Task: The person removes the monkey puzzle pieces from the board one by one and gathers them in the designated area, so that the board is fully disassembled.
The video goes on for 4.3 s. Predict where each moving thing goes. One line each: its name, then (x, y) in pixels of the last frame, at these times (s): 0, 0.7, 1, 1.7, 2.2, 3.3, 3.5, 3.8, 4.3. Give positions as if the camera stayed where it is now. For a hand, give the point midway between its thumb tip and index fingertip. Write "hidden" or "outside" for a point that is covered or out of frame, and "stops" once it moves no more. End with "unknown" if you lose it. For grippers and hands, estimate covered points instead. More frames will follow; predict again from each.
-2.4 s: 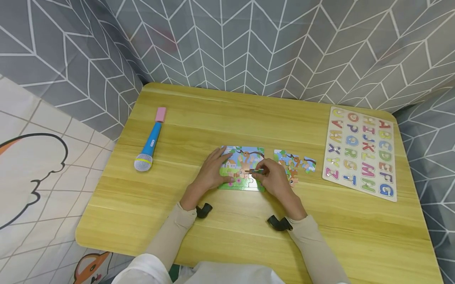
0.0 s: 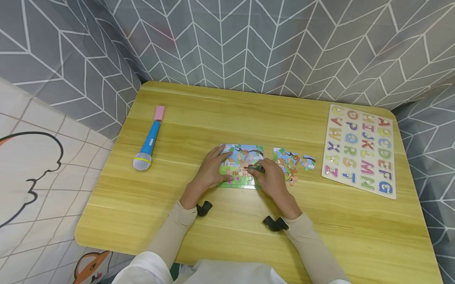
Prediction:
blue and orange jigsaw piece: (253, 168) (252, 169) (250, 169) (265, 158) (272, 163) (298, 170) (298, 172) (301, 170) (304, 170)
right hand: (250, 172) (248, 171) (246, 171) (260, 160) (267, 164) (303, 164) (303, 166) (305, 166) (308, 167)

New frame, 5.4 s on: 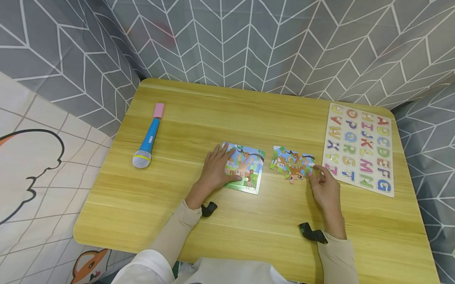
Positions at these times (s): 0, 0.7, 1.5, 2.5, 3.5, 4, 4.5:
right hand: (310, 169) (287, 168) (243, 178) stops

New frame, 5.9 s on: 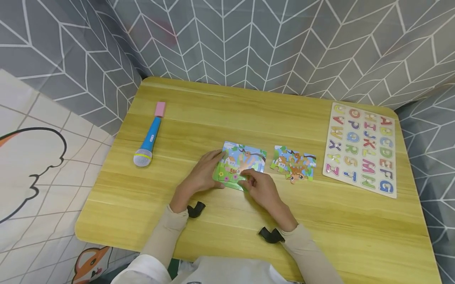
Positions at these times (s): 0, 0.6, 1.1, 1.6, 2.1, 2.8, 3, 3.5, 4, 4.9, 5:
green corner jigsaw piece with yellow flower: (223, 175) (226, 175) (226, 175) (227, 176) (237, 178) (267, 179) (271, 183) (271, 184) (270, 184) hidden hidden
right hand: (237, 179) (228, 175) (228, 177) (229, 178) (240, 176) (271, 175) (275, 179) (275, 179) (273, 179) (250, 178) (250, 178)

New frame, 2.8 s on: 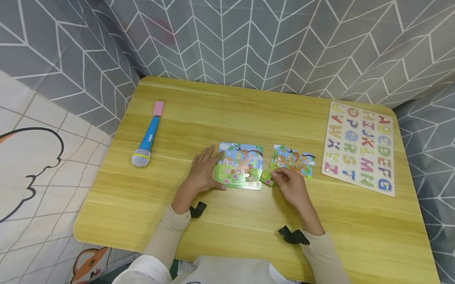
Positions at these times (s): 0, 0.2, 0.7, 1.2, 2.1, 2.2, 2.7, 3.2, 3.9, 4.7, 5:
right hand: (270, 174) (274, 178) (274, 178) (272, 179) (249, 177) (249, 177) (249, 177) (247, 176) (248, 176) (240, 174) (237, 176)

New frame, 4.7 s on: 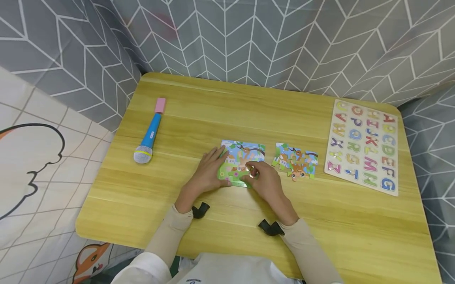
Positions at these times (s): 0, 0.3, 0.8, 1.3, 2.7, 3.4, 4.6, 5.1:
green edge jigsaw piece with pink flower: (240, 174) (240, 174) (240, 176) (242, 178) (289, 185) (287, 185) (291, 190) (291, 190)
right hand: (242, 172) (239, 174) (239, 176) (245, 174) (297, 181) (297, 180) (251, 174) (256, 173)

